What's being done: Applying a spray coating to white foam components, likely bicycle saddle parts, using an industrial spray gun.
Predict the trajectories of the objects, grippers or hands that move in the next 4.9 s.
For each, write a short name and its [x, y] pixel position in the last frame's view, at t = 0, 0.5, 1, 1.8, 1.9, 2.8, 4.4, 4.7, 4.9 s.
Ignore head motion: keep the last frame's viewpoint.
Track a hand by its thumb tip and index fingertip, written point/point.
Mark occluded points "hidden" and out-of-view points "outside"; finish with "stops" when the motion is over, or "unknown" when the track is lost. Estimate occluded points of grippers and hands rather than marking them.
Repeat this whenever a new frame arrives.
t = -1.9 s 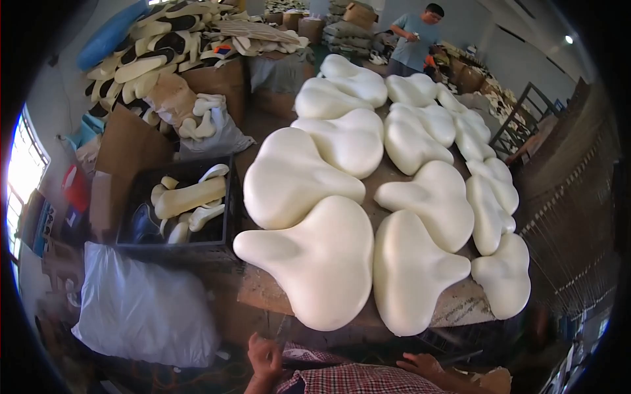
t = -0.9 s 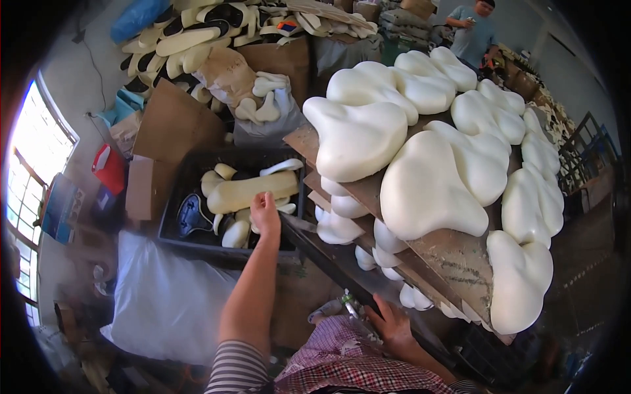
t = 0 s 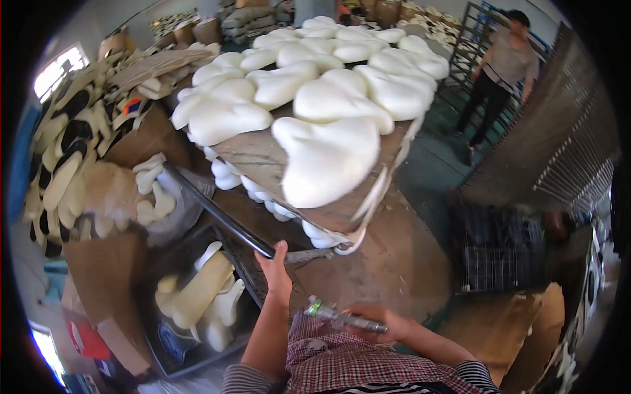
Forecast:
metal spray gun with green nozzle: [347, 318] [375, 271] [367, 174] [365, 49] [359, 47] [324, 20] [359, 0] outside outside
cart stacked with boards of foam saddles: [311, 187] [311, 156] [290, 131] [300, 132] [290, 146] stops
yellow hose: hidden [361, 286] [345, 196] [336, 112] [335, 116] [301, 137] [292, 70] [267, 34] [266, 76]
left hand: [280, 247]/[269, 243] [228, 213]/[218, 204] [200, 193]/[195, 185] [206, 210]/[196, 216] [215, 237]/[209, 239] [236, 305]/[238, 307] outside unknown
right hand: [350, 332]/[343, 315] [366, 285]/[369, 271] [361, 187]/[362, 182] [370, 56]/[354, 54] [361, 57]/[347, 50] [319, 33]/[326, 38] [294, 6]/[294, 9] outside [265, 8]/[271, 12]

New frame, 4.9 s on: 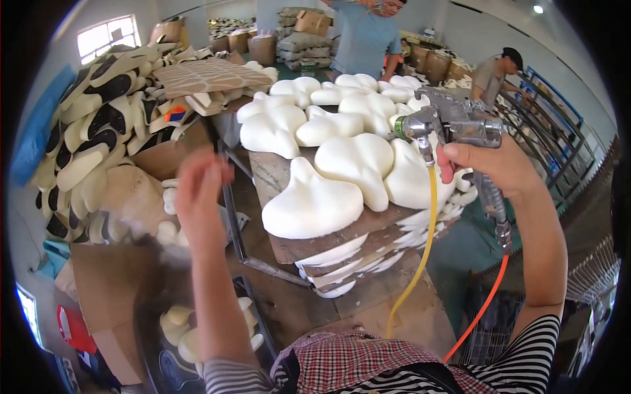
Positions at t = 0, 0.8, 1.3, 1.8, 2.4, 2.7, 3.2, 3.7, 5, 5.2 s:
metal spray gun with green nozzle: [458, 123] [414, 79] [435, 99] [436, 120] [431, 86] [442, 94] [468, 88] [480, 94] [536, 170] [544, 186]
yellow hose: [426, 256] [408, 199] [429, 199] [433, 222] [417, 191] [428, 208] [461, 198] [482, 197] [525, 259] [530, 276]
left hand: [213, 170]/[212, 158] [318, 289]/[317, 278] [401, 258]/[406, 241] [443, 126]/[449, 106] [426, 277]/[427, 249] [426, 289]/[427, 290] [437, 298]/[428, 299] [460, 295]/[456, 294] [474, 337]/[470, 334] [472, 351]/[469, 347]
right hand: [448, 151]/[444, 148] [404, 102]/[406, 100] [422, 121]/[422, 114] [413, 155]/[404, 121] [418, 108]/[419, 108] [430, 117]/[430, 118] [461, 111]/[460, 113] [473, 115]/[472, 116] [528, 192]/[525, 189] [534, 209]/[530, 200]

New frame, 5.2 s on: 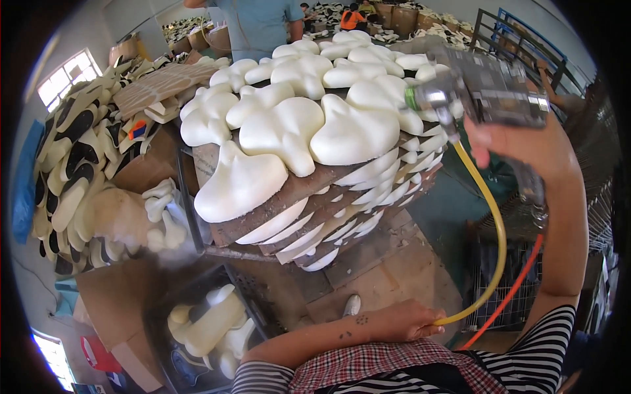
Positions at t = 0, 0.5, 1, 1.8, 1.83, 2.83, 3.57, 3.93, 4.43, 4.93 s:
metal spray gun with green nozzle: [483, 91] [507, 117] [521, 138] [531, 105] [536, 114] [562, 132] [556, 120] [553, 108] [558, 117] [566, 133]
yellow hose: [501, 236] [502, 269] [531, 244] [533, 214] [537, 218] [554, 230] [554, 210] [548, 197] [555, 198] [563, 210]
left hand: [439, 331]/[439, 324] [440, 351]/[439, 342] [467, 323]/[464, 317] [486, 303]/[481, 299] [486, 304]/[481, 299] [493, 309]/[489, 303] [502, 290]/[496, 286] [505, 279]/[501, 276] [511, 276]/[506, 273] [515, 278]/[510, 276]
right hand: [470, 130]/[466, 119] [494, 168]/[488, 161] [512, 170]/[497, 147] [526, 141]/[520, 132] [528, 144]/[522, 135] [556, 162]/[547, 139] [554, 144]/[545, 122] [554, 134]/[546, 111] [554, 134]/[549, 124] [563, 152]/[553, 125]

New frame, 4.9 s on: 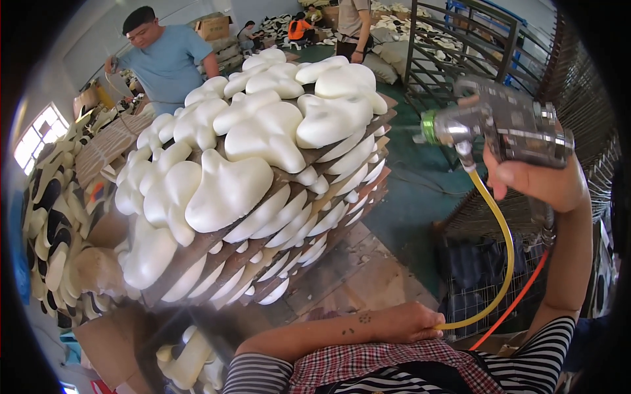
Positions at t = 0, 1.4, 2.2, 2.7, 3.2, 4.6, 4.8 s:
metal spray gun with green nozzle: [503, 123] [479, 52] [509, 83] [491, 66] [485, 46] [466, 45] [426, 14]
yellow hose: [510, 256] [503, 194] [536, 184] [518, 169] [500, 147] [496, 136] [460, 100]
left hand: [438, 336]/[435, 329] [430, 302]/[427, 297] [471, 275]/[465, 271] [480, 265]/[473, 262] [482, 253]/[474, 252] [473, 231]/[466, 229] [464, 200]/[460, 201]
right hand: [494, 168]/[475, 112] [469, 91]/[468, 57] [508, 107]/[489, 72] [491, 87]/[481, 72] [487, 67]/[487, 69] [466, 61]/[464, 61] [424, 29]/[428, 35]

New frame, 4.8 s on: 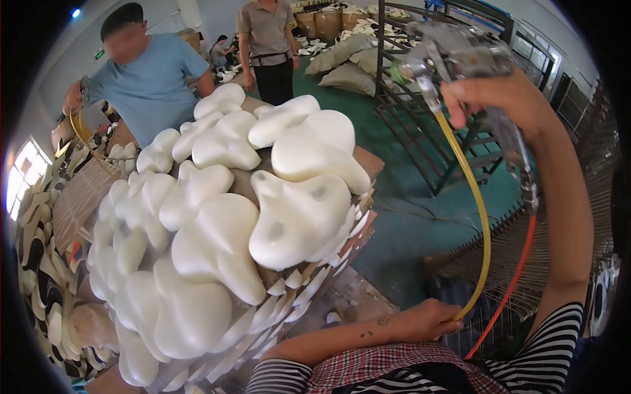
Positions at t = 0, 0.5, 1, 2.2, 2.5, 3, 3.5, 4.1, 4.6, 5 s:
metal spray gun with green nozzle: [458, 57] [325, 23] [312, 21] [265, 50] [262, 42] [255, 67] [250, 60] [283, 76] [378, 103] [438, 271]
yellow hose: [485, 222] [402, 156] [403, 138] [367, 156] [352, 163] [363, 175] [334, 174] [379, 192] [415, 244] [433, 316]
left hand: [459, 327]/[455, 322] [437, 273]/[435, 272] [437, 270]/[435, 269] [428, 280]/[428, 278] [420, 277]/[419, 276] [419, 295]/[419, 291] [413, 284]/[411, 283] [423, 304]/[421, 301] [313, 298]/[314, 294] [235, 305]/[241, 294]
right hand: [453, 93]/[456, 101] [318, 48]/[329, 56] [311, 45]/[322, 54] [260, 69]/[270, 76] [257, 67]/[269, 75] [254, 86]/[263, 89] [245, 79]/[252, 82] [278, 98]/[290, 100] [381, 133]/[381, 144] [442, 286]/[428, 272]

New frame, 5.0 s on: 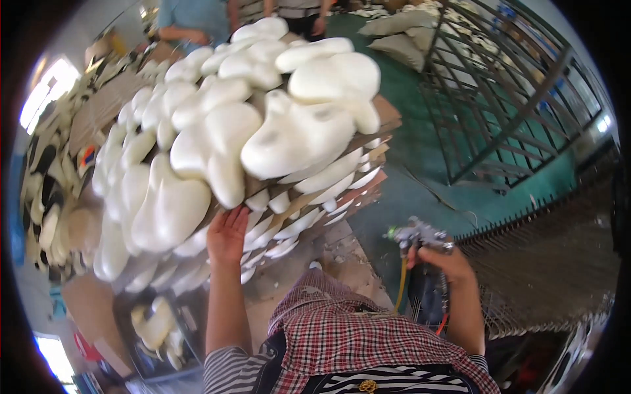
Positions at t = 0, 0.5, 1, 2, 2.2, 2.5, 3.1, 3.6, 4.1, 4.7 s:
metal spray gun with green nozzle: [422, 236] [437, 243] [432, 211] [446, 239] [444, 240] [444, 234] [442, 220] [430, 294] [441, 328] [418, 285]
board of white foam saddles: [217, 128] [237, 99] [282, 50] outside outside outside hidden hidden hidden hidden
yellow hose: [402, 284] [424, 287] [423, 259] hidden hidden hidden [393, 346] [394, 373] [416, 353] [384, 322]
left hand: [216, 212]/[226, 205] [193, 199]/[199, 193] [187, 160]/[198, 156] outside outside/[489, 7] [516, 11]/[517, 20] [573, 157]/[576, 139] [569, 138]/[556, 116] [545, 135]/[546, 129] [279, 261]/[277, 257]
right hand: [422, 252]/[412, 235] [428, 247]/[428, 248] [422, 214]/[424, 218] [438, 238]/[439, 233] [444, 240]/[444, 236] [458, 240]/[458, 236] [435, 228]/[440, 221] [423, 295]/[433, 289] [433, 330]/[441, 321] [423, 321]/[411, 267]

